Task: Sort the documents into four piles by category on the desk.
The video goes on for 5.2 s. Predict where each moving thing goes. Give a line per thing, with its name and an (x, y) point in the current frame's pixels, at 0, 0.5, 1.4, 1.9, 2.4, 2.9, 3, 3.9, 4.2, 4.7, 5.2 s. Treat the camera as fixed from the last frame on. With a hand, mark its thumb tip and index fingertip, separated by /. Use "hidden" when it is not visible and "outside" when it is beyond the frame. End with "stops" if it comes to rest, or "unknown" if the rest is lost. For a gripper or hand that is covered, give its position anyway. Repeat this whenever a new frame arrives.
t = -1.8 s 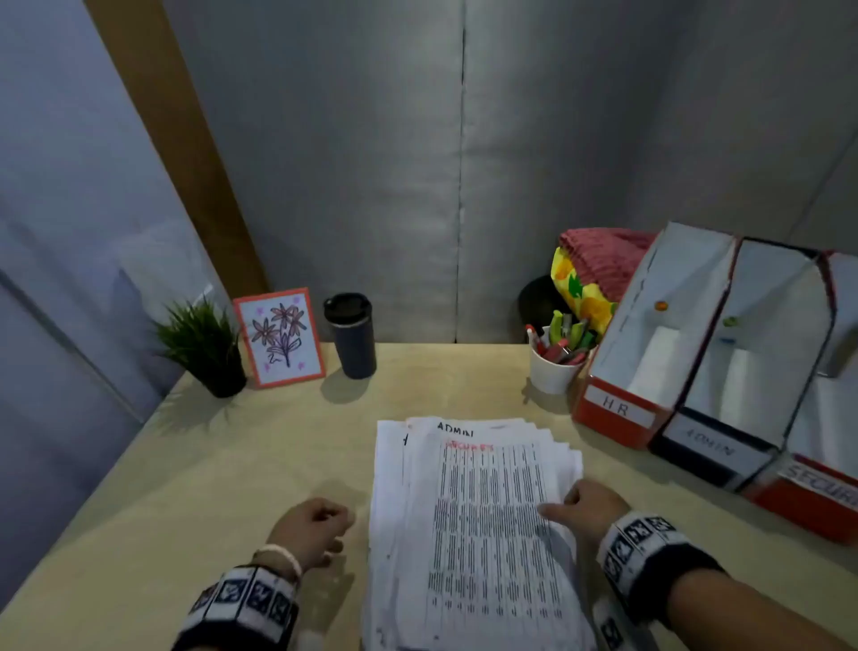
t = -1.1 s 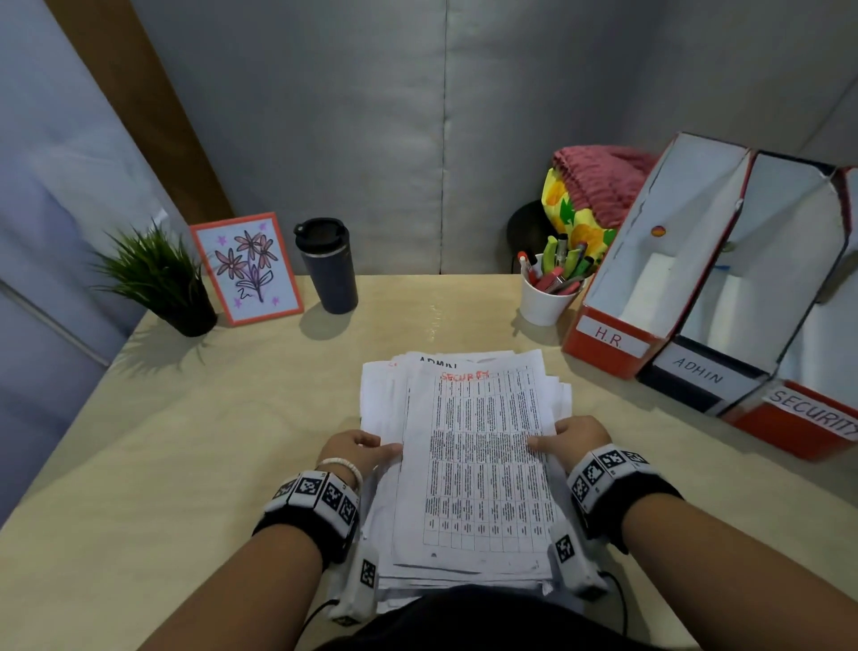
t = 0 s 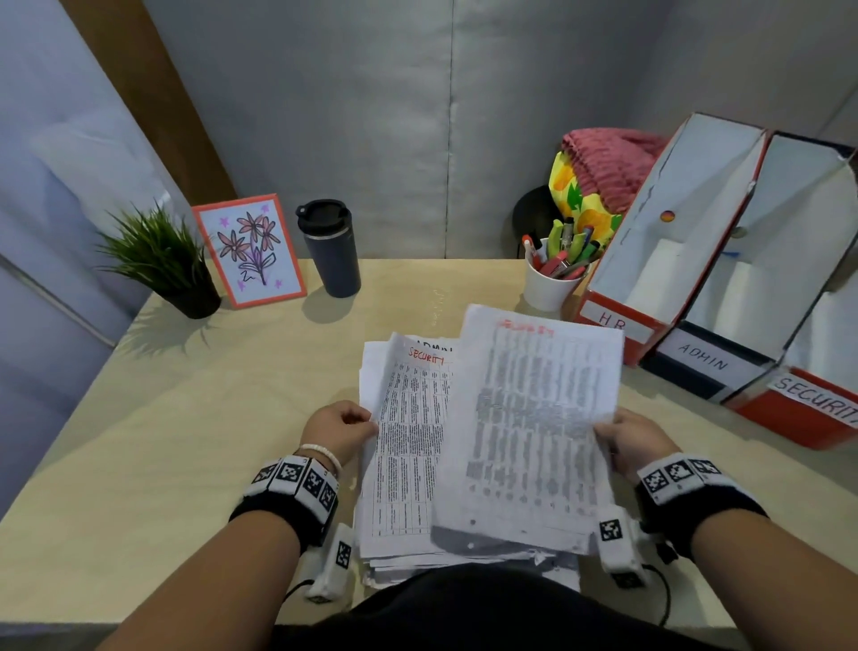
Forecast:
sheets headed SECURITY in red: (528, 427) (460, 442) (527, 441) (682, 499) (679, 489) (687, 458) stops
sheets headed SECURITY in red: hidden hidden (469, 454) (469, 454) (469, 454) (458, 452) (467, 446) (516, 490) (517, 500) (488, 471) (493, 475)
left hand: (375, 428)/(373, 424) (403, 441)/(401, 427) (400, 439)/(392, 430) (409, 449)/(378, 429) (405, 435)/(383, 426) (395, 444)/(374, 430) (389, 444)/(369, 427) (441, 431)/(413, 405) (425, 437)/(424, 425) (421, 442)/(420, 450) (372, 430)/(386, 415)
right hand: (592, 439)/(583, 430) (523, 432)/(515, 425) (583, 430)/(579, 425) (743, 489)/(749, 481) (703, 441)/(745, 426) (513, 438)/(536, 440) (522, 431)/(546, 442) (556, 444)/(551, 436) (570, 449)/(555, 441) (544, 428)/(554, 403) (528, 455)/(528, 440)

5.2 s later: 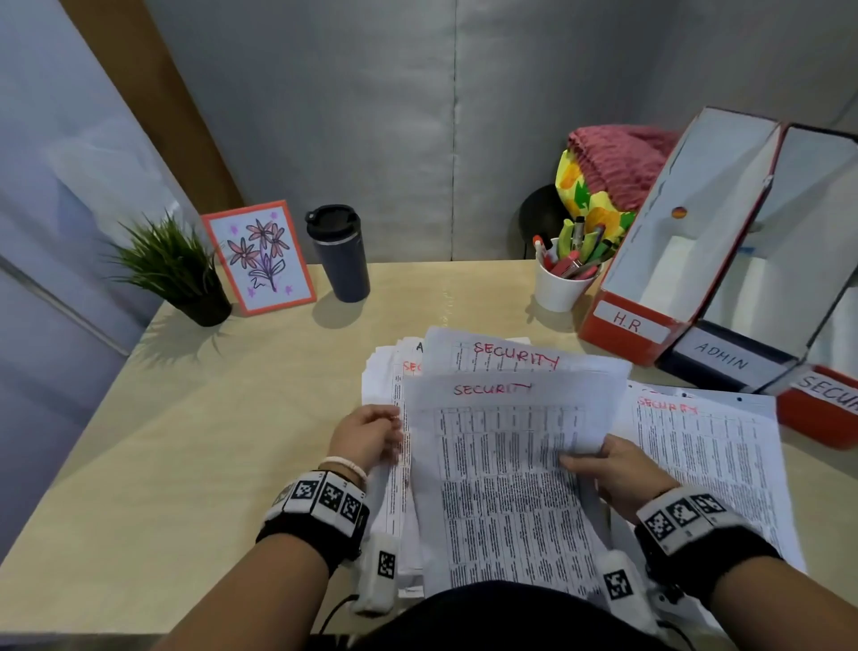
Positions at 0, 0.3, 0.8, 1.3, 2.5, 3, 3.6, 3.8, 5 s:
sheets headed SECURITY in red: (509, 481) (536, 517) (557, 538) (508, 503) (479, 398) (675, 436) (771, 498) (777, 491) (642, 493)
single sheet headed SECURITY in red: hidden hidden hidden (470, 427) (470, 427) (470, 427) (470, 427) (470, 427) (464, 446)
left hand: (387, 436)/(400, 420) (415, 438)/(378, 422) (390, 430)/(386, 420) (401, 465)/(413, 457) (411, 392)/(404, 359) (568, 421)/(563, 403) (626, 466)/(604, 440) (633, 456)/(598, 427) (381, 440)/(367, 427)
right hand: (547, 460)/(545, 445) (585, 496)/(580, 487) (608, 512)/(573, 478) (554, 434)/(558, 428) (544, 396)/(532, 374) (722, 451)/(708, 440) (793, 510)/(760, 493) (787, 498)/(764, 485) (532, 436)/(529, 449)

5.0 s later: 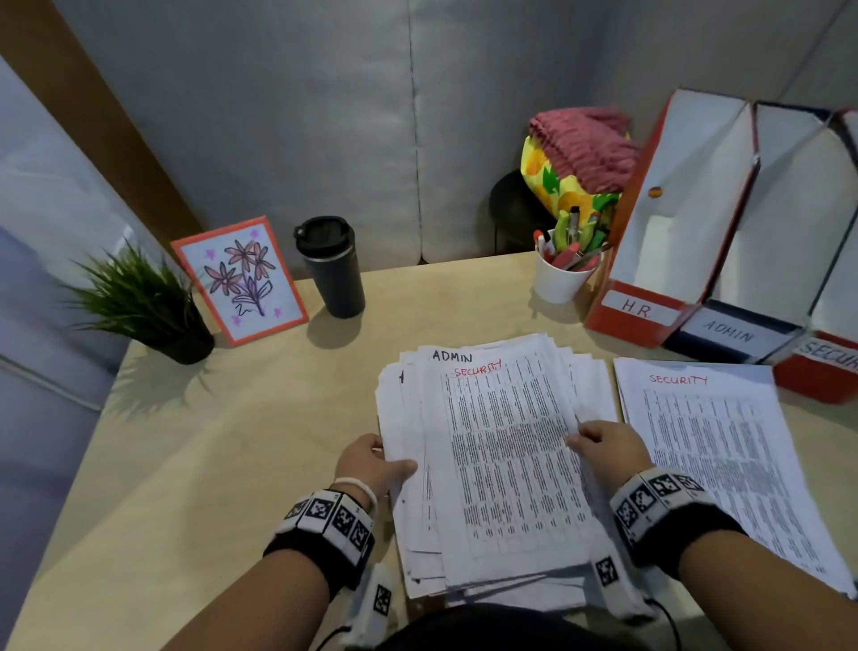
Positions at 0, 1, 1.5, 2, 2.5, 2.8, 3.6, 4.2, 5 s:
single sheet headed SECURITY in red: (507, 459) (729, 401) (753, 463) (812, 427) stops
sheets headed ADMIN in black: hidden (463, 450) (462, 450) (479, 454) (532, 510) (508, 504) (497, 462) (506, 506) (508, 466)
left hand: (416, 465)/(398, 452) (405, 443)/(387, 433) (404, 441)/(403, 450) (415, 489)/(421, 476) (399, 476)/(409, 453) (430, 450)/(397, 425) (393, 447)/(399, 447) (425, 485)/(441, 480) (400, 444)/(404, 439)
right hand: (569, 437)/(569, 451) (758, 422)/(751, 424) (783, 465)/(786, 470) (611, 431)/(618, 403) (579, 457)/(583, 453) (572, 456)/(571, 455) (570, 449)/(581, 450) (569, 462)/(557, 429) (579, 445)/(577, 439)

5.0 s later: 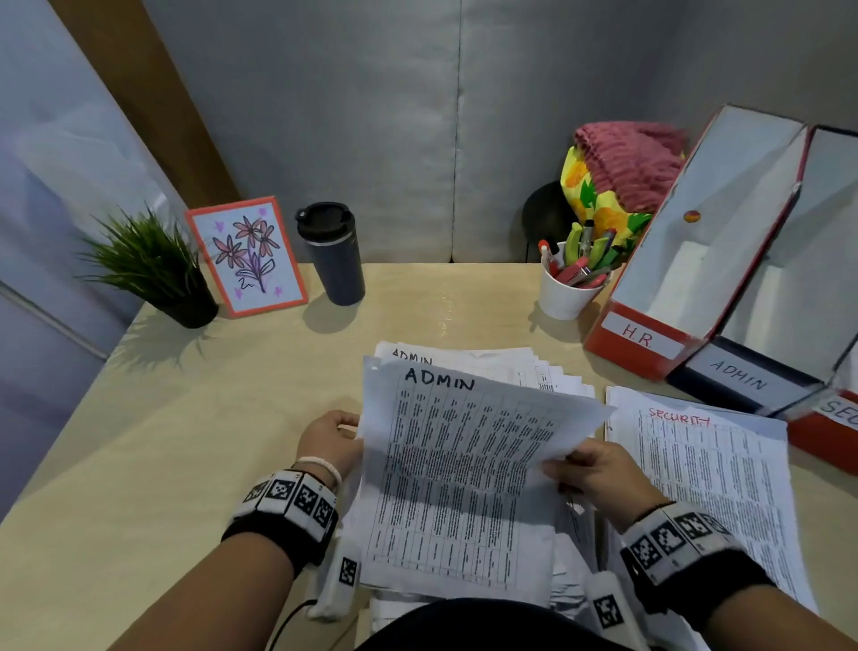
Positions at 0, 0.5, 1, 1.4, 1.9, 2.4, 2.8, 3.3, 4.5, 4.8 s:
sheets headed ADMIN in black: (463, 477) (458, 493) (459, 506) (463, 469) (484, 359) (399, 393) (242, 454) (287, 460) (271, 450) (271, 450)
sheets headed Admin in blue: hidden hidden (453, 456) (453, 456) (453, 456) (453, 456) (453, 456) (453, 456) (479, 455) (552, 431)
left hand: (360, 435)/(365, 431) (365, 446)/(377, 445) (366, 476)/(377, 469) (410, 458)/(406, 450) (402, 372)/(406, 344) (325, 408)/(327, 400) (174, 478)/(165, 474) (223, 474)/(218, 457) (401, 447)/(364, 408) (407, 442)/(378, 438)
right hand: (542, 468)/(537, 462) (522, 468)/(526, 466) (529, 464)/(523, 451) (532, 446)/(524, 425) (567, 370)/(562, 321) (523, 406)/(518, 395) (537, 458)/(547, 443) (520, 450)/(550, 437) (556, 442)/(557, 442) (632, 430)/(629, 429)

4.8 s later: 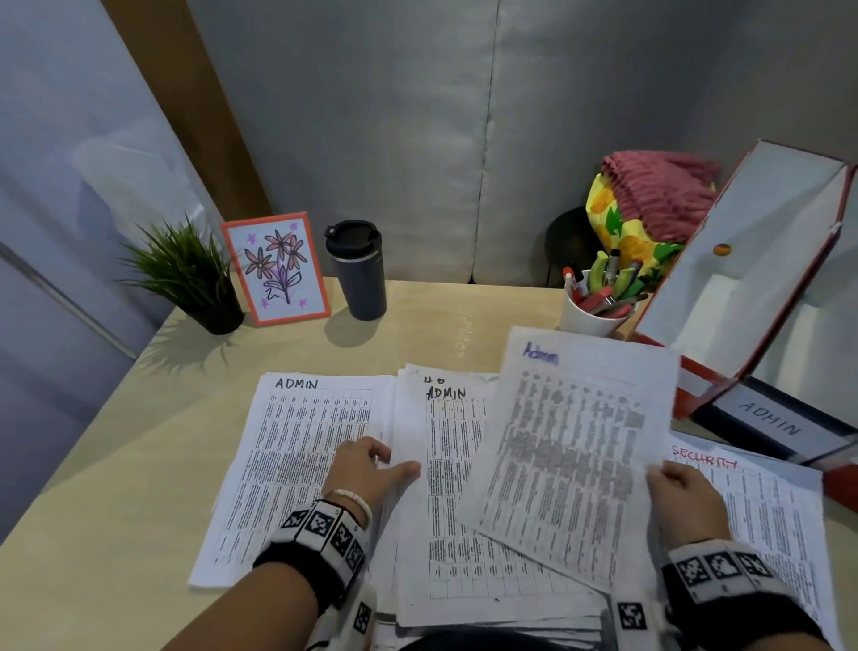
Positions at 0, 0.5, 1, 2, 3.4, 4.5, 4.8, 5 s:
sheets headed Admin in blue: (570, 463) (543, 478) (476, 488) (475, 506) (477, 495) (260, 463) (308, 481) (318, 484)
left hand: (421, 464)/(391, 457) (401, 470)/(386, 476) (415, 451)/(399, 450) (415, 461)/(408, 459) (410, 459)/(403, 464) (180, 460)/(177, 478) (245, 466)/(241, 480) (267, 467)/(241, 456)
right hand: (654, 469)/(651, 467) (632, 472)/(630, 472) (552, 484)/(555, 481) (556, 486)/(553, 485) (551, 473)/(568, 496) (538, 492)/(561, 460) (537, 495)/(560, 464) (535, 496)/(563, 467)

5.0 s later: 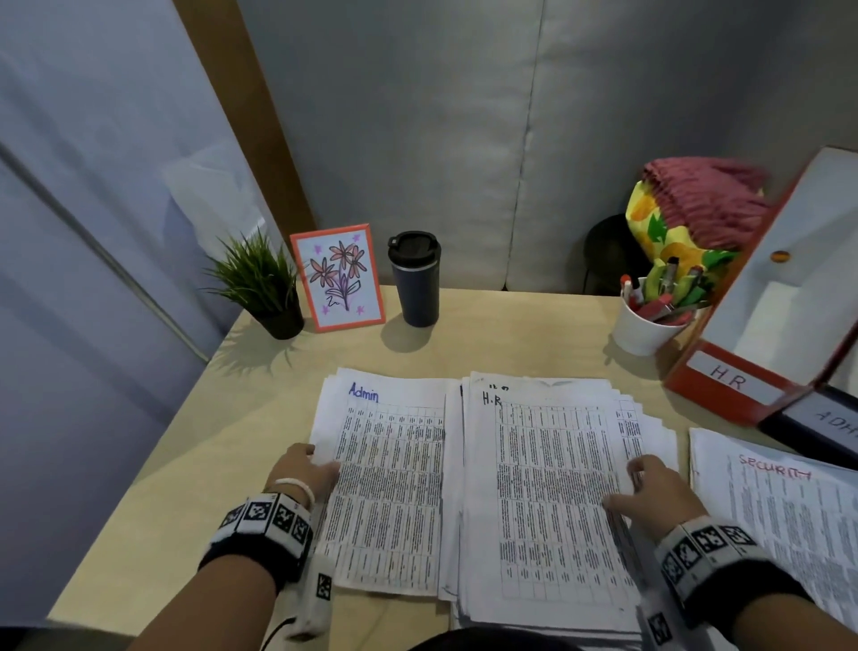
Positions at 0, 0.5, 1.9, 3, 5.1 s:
sheets headed Admin in blue: (386, 483) (368, 469) stops
sheets headed H.R: (552, 499) (547, 499) (563, 482) (548, 497) hidden
left hand: (338, 465)/(311, 454) (470, 489)/(465, 476) (463, 462)/(456, 450) (480, 477)/(476, 481) unknown
right hand: (602, 501)/(628, 474) (603, 492)/(633, 485) (644, 485)/(630, 483) (612, 488)/(619, 502) unknown

